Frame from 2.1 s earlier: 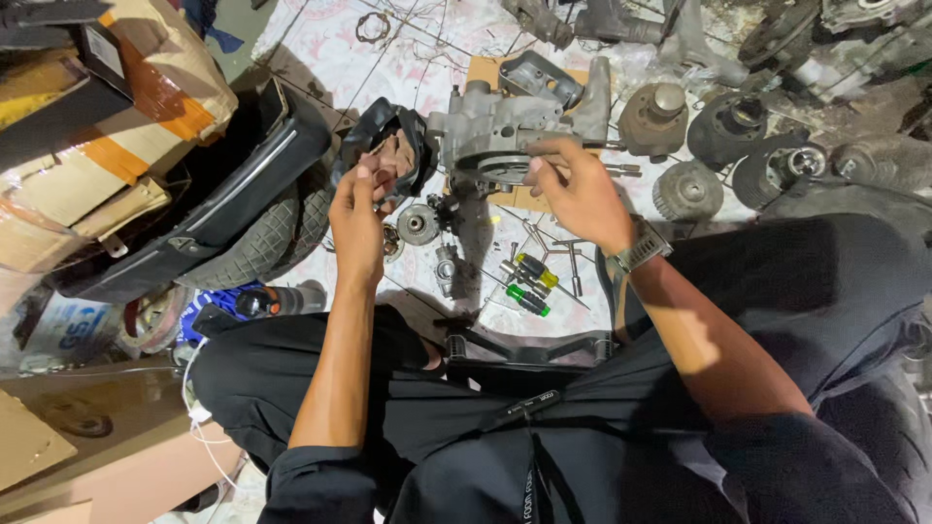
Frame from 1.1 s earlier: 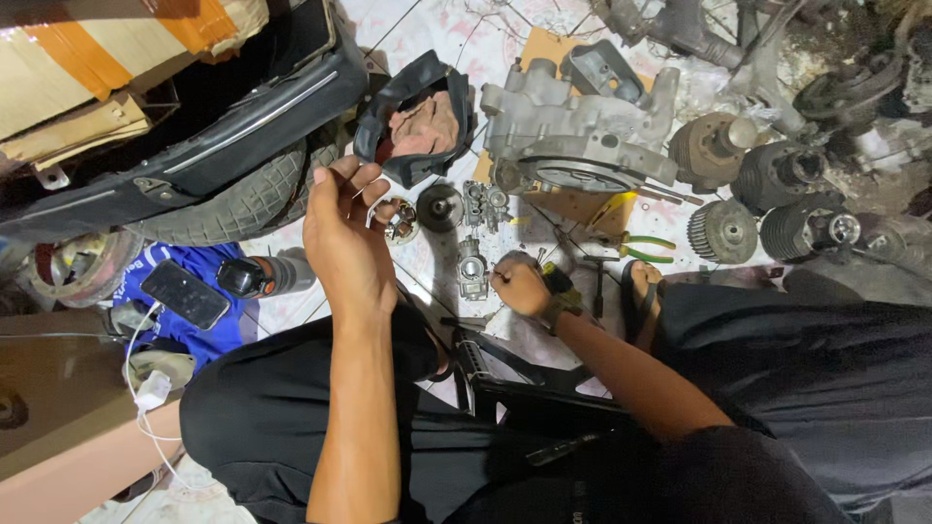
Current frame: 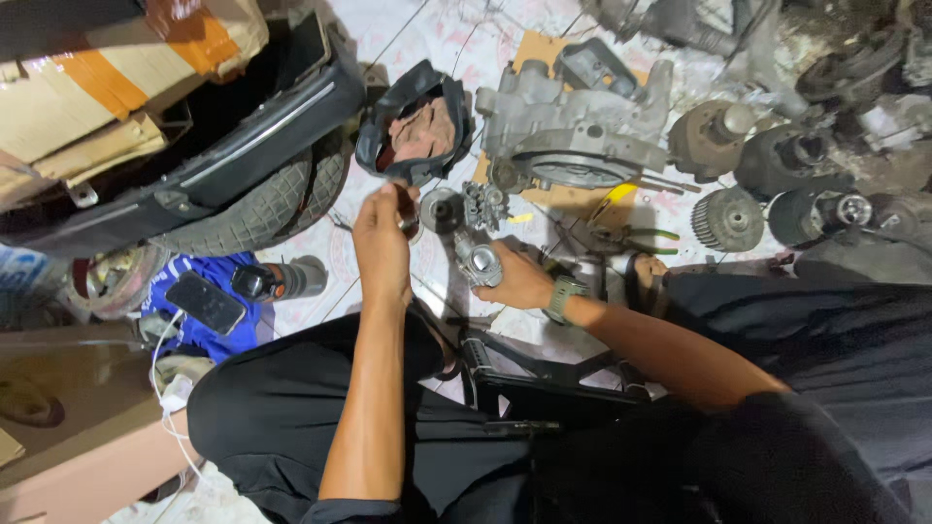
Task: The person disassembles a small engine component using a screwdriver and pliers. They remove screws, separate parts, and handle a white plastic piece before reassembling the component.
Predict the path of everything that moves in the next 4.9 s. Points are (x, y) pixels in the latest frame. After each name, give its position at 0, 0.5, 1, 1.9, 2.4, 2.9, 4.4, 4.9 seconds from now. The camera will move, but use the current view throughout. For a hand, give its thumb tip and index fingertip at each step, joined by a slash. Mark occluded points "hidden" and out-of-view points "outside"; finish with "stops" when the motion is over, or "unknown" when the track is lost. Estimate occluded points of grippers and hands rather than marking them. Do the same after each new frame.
silver metal carburetor: (478, 261) (543, 232) (566, 221) (465, 171) (464, 184) (437, 179) (489, 185) (473, 192)
green and black handled screwdriver: (544, 299) (544, 299) (544, 299) (544, 299) (544, 299) (548, 295) (622, 261) (586, 283)
left hand: (390, 185)/(408, 187) (510, 200)/(514, 188) (561, 215)/(539, 180) (412, 159)/(469, 144) (410, 169)/(456, 150) (382, 174)/(427, 150) (449, 168)/(480, 154) (432, 169)/(477, 159)
right hand: (477, 288)/(486, 261) (535, 281)/(545, 207) (572, 256)/(569, 179) (712, 141)/(681, 127) (541, 247)/(545, 245) (540, 282)/(545, 287) (628, 277)/(610, 239) (599, 301)/(573, 262)

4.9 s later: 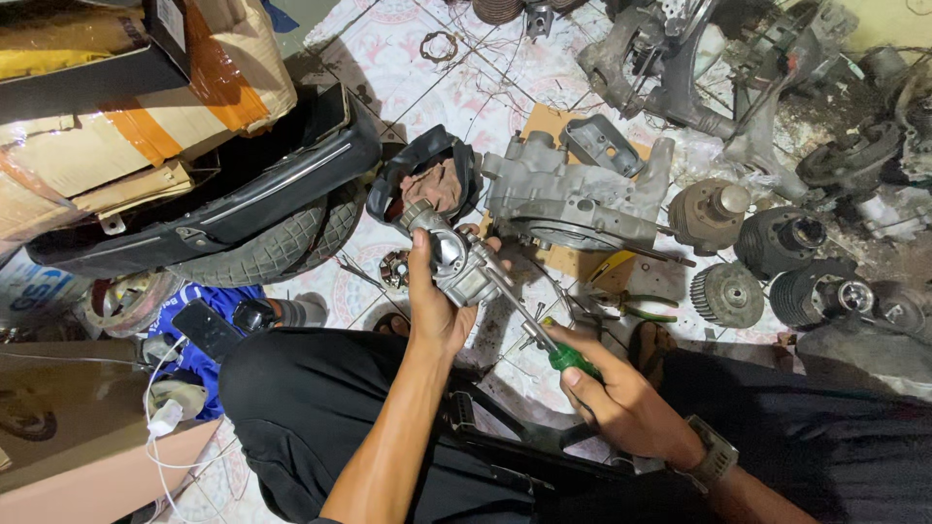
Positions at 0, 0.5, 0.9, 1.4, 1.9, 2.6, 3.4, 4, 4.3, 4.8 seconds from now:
silver metal carburetor: (456, 259) (456, 261) (455, 260) (461, 252) (462, 259) (463, 260) (466, 256) (479, 256) stops
left hand: (418, 236)/(463, 229) (421, 238)/(471, 228) (420, 239)/(461, 224) (428, 236)/(437, 203) (443, 247)/(431, 219) (442, 250)/(423, 224) (438, 239)/(429, 215) (458, 244)/(455, 228) (469, 247)/(467, 217) (463, 247)/(462, 219)
right hand: (570, 374)/(550, 332) (568, 374)/(545, 336) (568, 373)/(544, 334) (563, 377)/(547, 350) (554, 385)/(538, 346) (557, 360)/(543, 329) (570, 365)/(575, 345) (570, 374)/(573, 384) (553, 394)/(567, 376) (556, 392)/(538, 403)

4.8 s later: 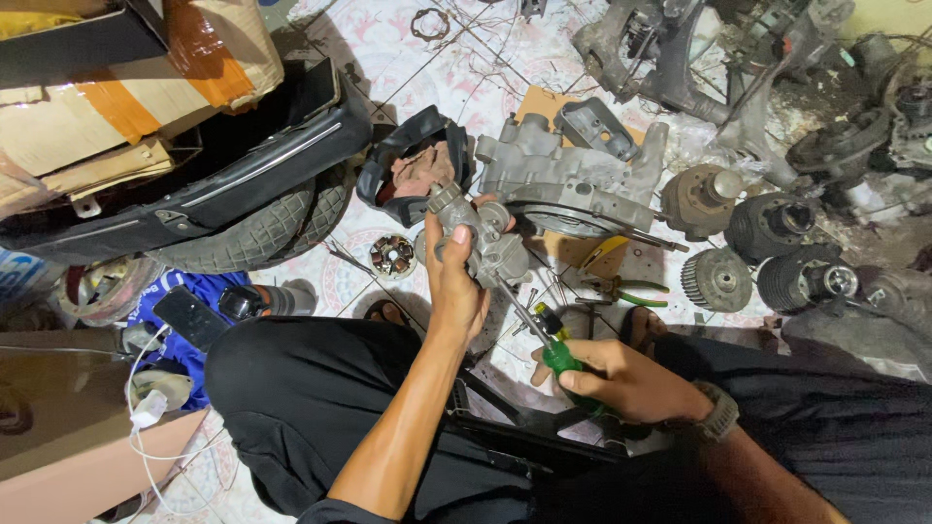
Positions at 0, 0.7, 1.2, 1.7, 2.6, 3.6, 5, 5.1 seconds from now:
silver metal carburetor: (484, 239) (473, 235) (486, 237) (494, 244) (507, 250) (507, 251) (516, 260) (516, 260)
green and black handled screwdriver: (555, 352) (554, 347) (566, 349) (570, 350) (571, 357) (571, 366) (585, 356) (586, 354)
left hand: (465, 229)/(463, 200) (453, 226)/(438, 186) (468, 228)/(459, 194) (479, 230)/(465, 199) (490, 241)/(477, 210) (491, 242)/(479, 210) (483, 238)/(492, 213) (483, 238)/(489, 214)
right hand: (559, 377)/(539, 388) (553, 366)/(543, 371) (555, 369)/(557, 340) (555, 364)/(550, 336) (556, 345)/(555, 355) (559, 342)/(552, 355) (557, 341)/(561, 341) (564, 332)/(556, 343)

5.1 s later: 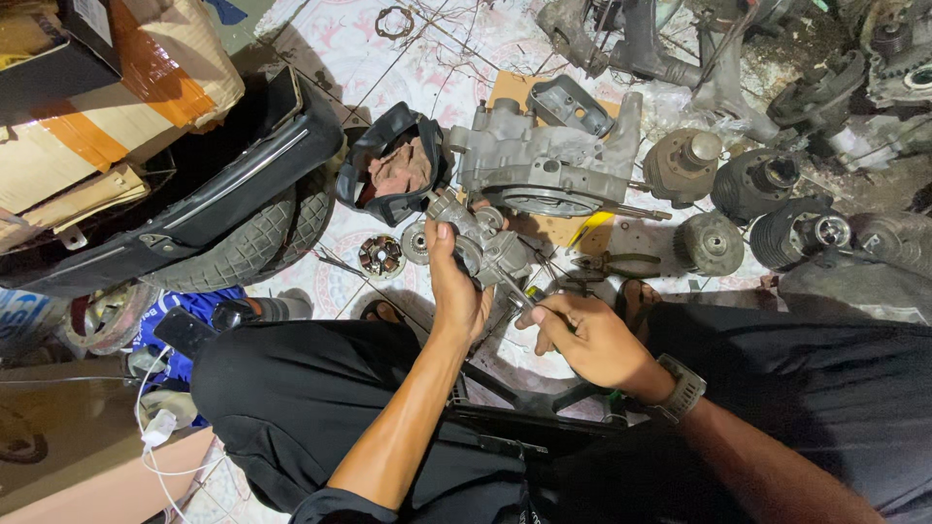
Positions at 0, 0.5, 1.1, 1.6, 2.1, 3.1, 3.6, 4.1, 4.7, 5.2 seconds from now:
silver metal carburetor: (484, 245) (487, 246) (489, 249) (498, 252) (501, 258) (443, 224) (449, 211) (421, 215) (423, 233) (431, 237)
green and black handled screwdriver: (561, 330) (563, 335) (567, 328) (582, 337) (584, 329) hidden hidden hidden (594, 291) (591, 276)
left hand: (446, 226)/(453, 203) (449, 230)/(455, 208) (451, 232)/(454, 210) (459, 237)/(447, 217) (476, 235)/(447, 219) (394, 199)/(387, 206) (410, 179)/(424, 200) (382, 189)/(403, 194) (388, 214)/(415, 208) (396, 218)/(435, 207)
right hand: (537, 310)/(531, 322) (533, 311)/(527, 325) (539, 308)/(533, 317) (537, 296)/(527, 276) (536, 281)/(537, 276) (580, 261)/(581, 254) (564, 242)/(567, 241) (567, 235)/(580, 232) (552, 245)/(544, 241) (573, 239)/(570, 271)

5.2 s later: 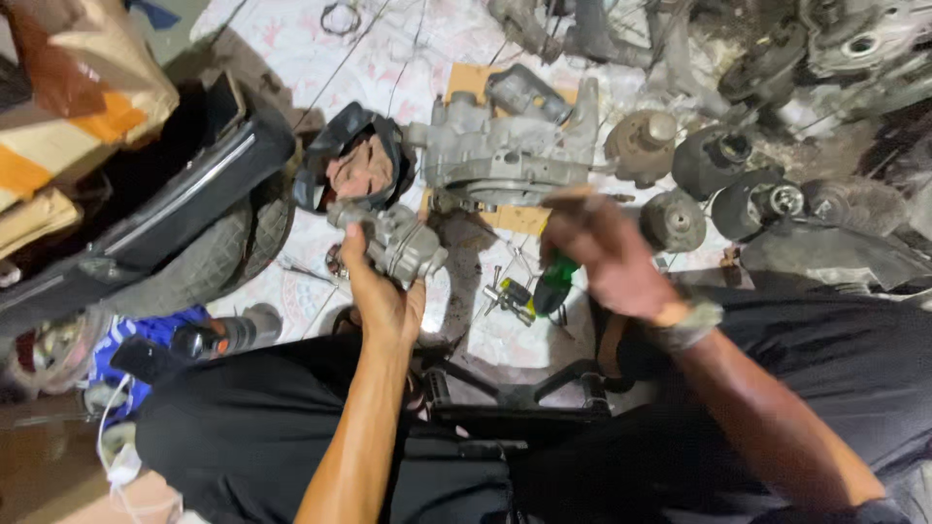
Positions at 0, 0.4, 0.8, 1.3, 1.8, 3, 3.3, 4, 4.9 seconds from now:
silver metal carburetor: (393, 240) (408, 235) (404, 227) (464, 244) (474, 244) (408, 228) (407, 230) (409, 229) (424, 235)
green and black handled screwdriver: (559, 268) (535, 300) (515, 310) (540, 279) (550, 274) (509, 320) (511, 320) (515, 320) (530, 305)
left hand: (353, 224)/(395, 209) (366, 222)/(410, 210) (357, 219)/(405, 201) (444, 231)/(411, 224) (448, 245)/(441, 211) (363, 211)/(385, 220) (360, 209)/(382, 222) (372, 220)/(384, 228) (396, 226)/(396, 218)
right hand: (537, 232)/(538, 264) (521, 317)/(515, 277) (512, 325)/(486, 301) (485, 294)/(501, 241) (523, 265)/(508, 254) (516, 333)/(491, 315) (518, 330)/(489, 315) (509, 335)/(485, 305) (516, 311)/(510, 295)

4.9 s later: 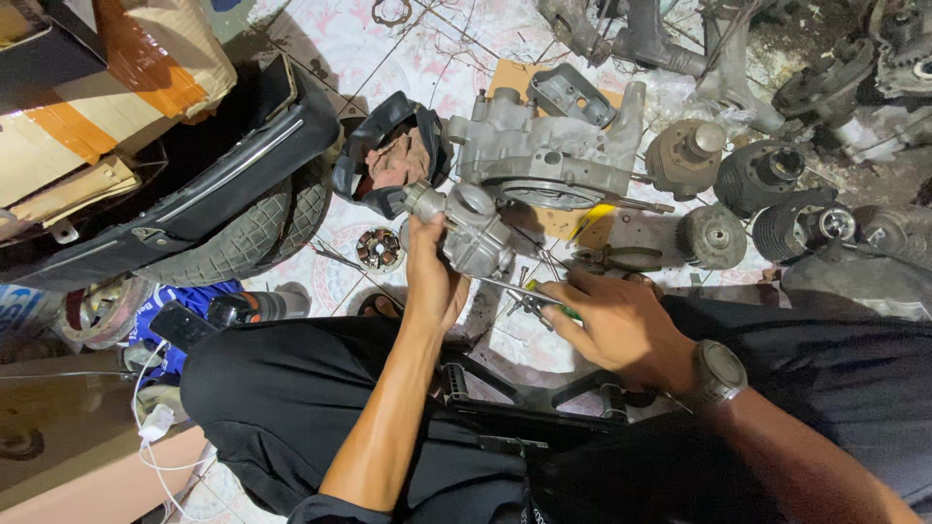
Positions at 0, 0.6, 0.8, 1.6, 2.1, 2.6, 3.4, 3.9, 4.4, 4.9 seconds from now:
silver metal carburetor: (463, 229) (471, 216) (472, 215) (472, 219) (474, 222) (473, 224) (486, 229) stops
green and black handled screwdriver: (565, 307) (575, 297) (576, 297) (593, 280) (594, 278) (591, 277) (601, 287) stops
left hand: (437, 217)/(438, 209) (470, 220)/(441, 205) (471, 220)/(444, 206) (470, 220)/(445, 210) (475, 221)/(448, 215) (473, 220)/(445, 214) (488, 231)/(458, 223) stops
right hand: (550, 311)/(546, 295) (559, 293)/(569, 305) (562, 293)/(567, 298) (570, 273)/(570, 274) (570, 273)/(574, 277) (561, 276)/(563, 271) (561, 279)/(577, 283) stops

